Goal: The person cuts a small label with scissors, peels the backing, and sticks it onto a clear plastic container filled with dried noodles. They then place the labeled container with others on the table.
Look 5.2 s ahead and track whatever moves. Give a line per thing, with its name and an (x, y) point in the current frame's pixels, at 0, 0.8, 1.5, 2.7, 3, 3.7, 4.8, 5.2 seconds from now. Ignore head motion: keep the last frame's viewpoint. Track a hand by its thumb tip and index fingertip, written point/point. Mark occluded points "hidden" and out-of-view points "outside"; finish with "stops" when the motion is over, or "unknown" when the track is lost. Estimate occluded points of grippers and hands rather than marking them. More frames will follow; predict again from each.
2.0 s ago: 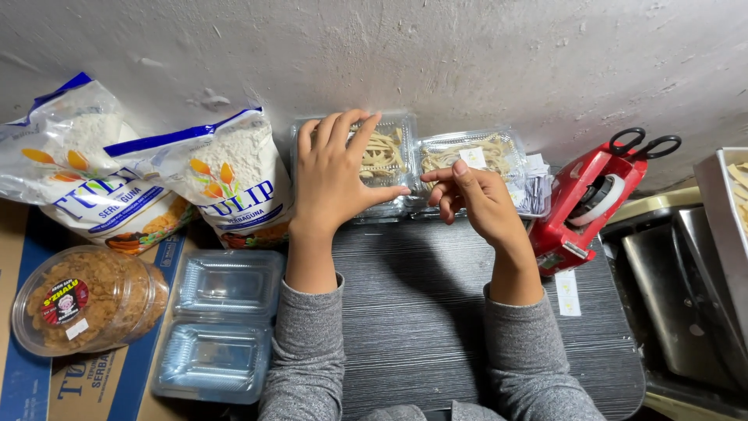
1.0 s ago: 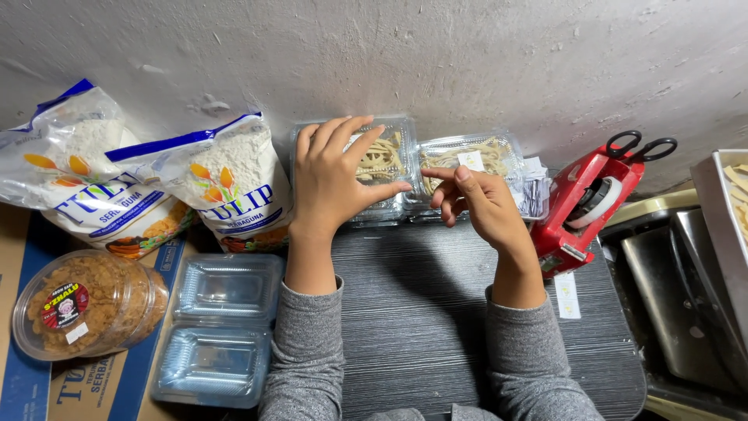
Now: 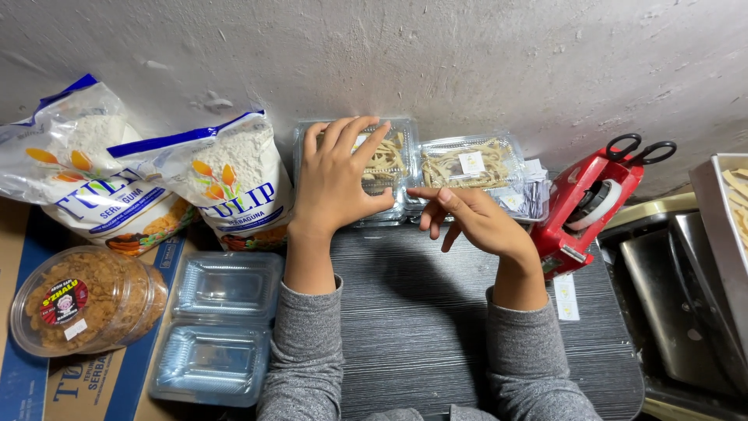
left hand: (389, 190)/(388, 129) (388, 187)/(384, 114) (390, 189)/(384, 115) (393, 189)/(384, 118) (393, 188)/(383, 118) (392, 188)/(382, 115) (381, 183)/(373, 121) (370, 188)/(378, 131)
right hand: (439, 190)/(410, 189) (404, 204)/(393, 156) (436, 179)/(383, 156) (438, 176)/(381, 170) (446, 175)/(388, 170) (448, 166)/(390, 159) (438, 191)/(407, 175) (430, 196)/(406, 179)

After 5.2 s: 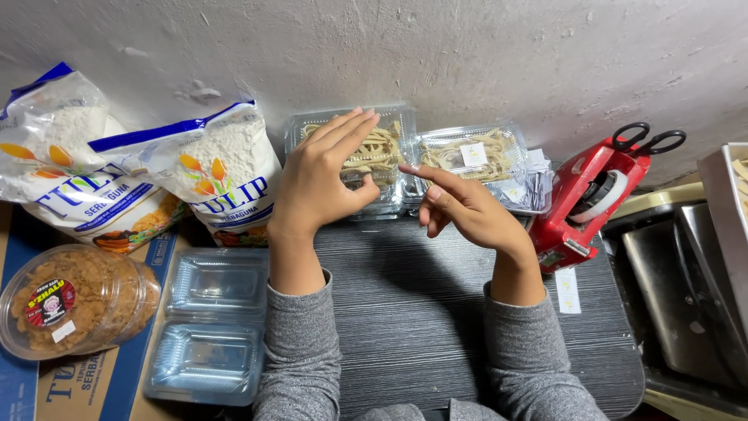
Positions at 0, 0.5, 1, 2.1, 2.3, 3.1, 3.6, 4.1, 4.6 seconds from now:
left hand: (368, 181)/(376, 121) (368, 192)/(378, 120) (365, 192)/(380, 114) (390, 201)/(376, 117) (426, 341)/(391, 281) (265, 383)/(241, 347) (259, 380)/(249, 352) (264, 396)/(260, 364) (271, 393)/(258, 352)
right hand: (430, 189)/(405, 170) (415, 225)/(406, 181) (416, 232)/(406, 183) (484, 225)/(470, 167) (554, 215)/(552, 169) (354, 308)/(347, 256) outside/(289, 419) (319, 345)/(304, 301) (324, 296)/(327, 250)

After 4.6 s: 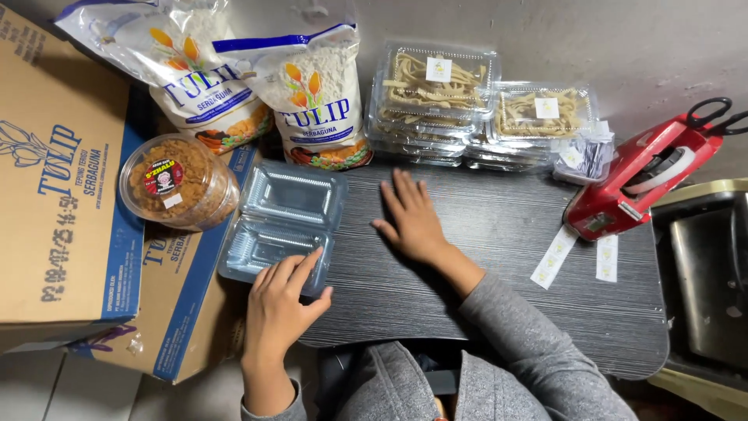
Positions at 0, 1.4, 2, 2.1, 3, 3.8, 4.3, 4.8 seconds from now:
stack of open empty clamshell containers: (285, 226) (312, 229) (324, 226) (324, 226) (321, 227) (331, 226) (320, 225) (349, 224)
single empty clear clamshell container: hidden hidden hidden hidden (322, 225) (307, 224) (206, 301) (382, 274)
left hand: (325, 287)/(320, 249) (331, 288)/(327, 272) (406, 291)/(386, 223) (413, 276)/(396, 211) (380, 245)/(362, 215) (332, 236)/(331, 248) (215, 343)/(215, 330) (396, 295)/(399, 295)
right hand: (373, 223)/(382, 182) (308, 366)/(345, 356) (368, 199)/(325, 174) (330, 165)/(269, 189) (386, 219)/(387, 198) (371, 283)/(368, 242) (359, 297)/(337, 278) (453, 321)/(431, 237)

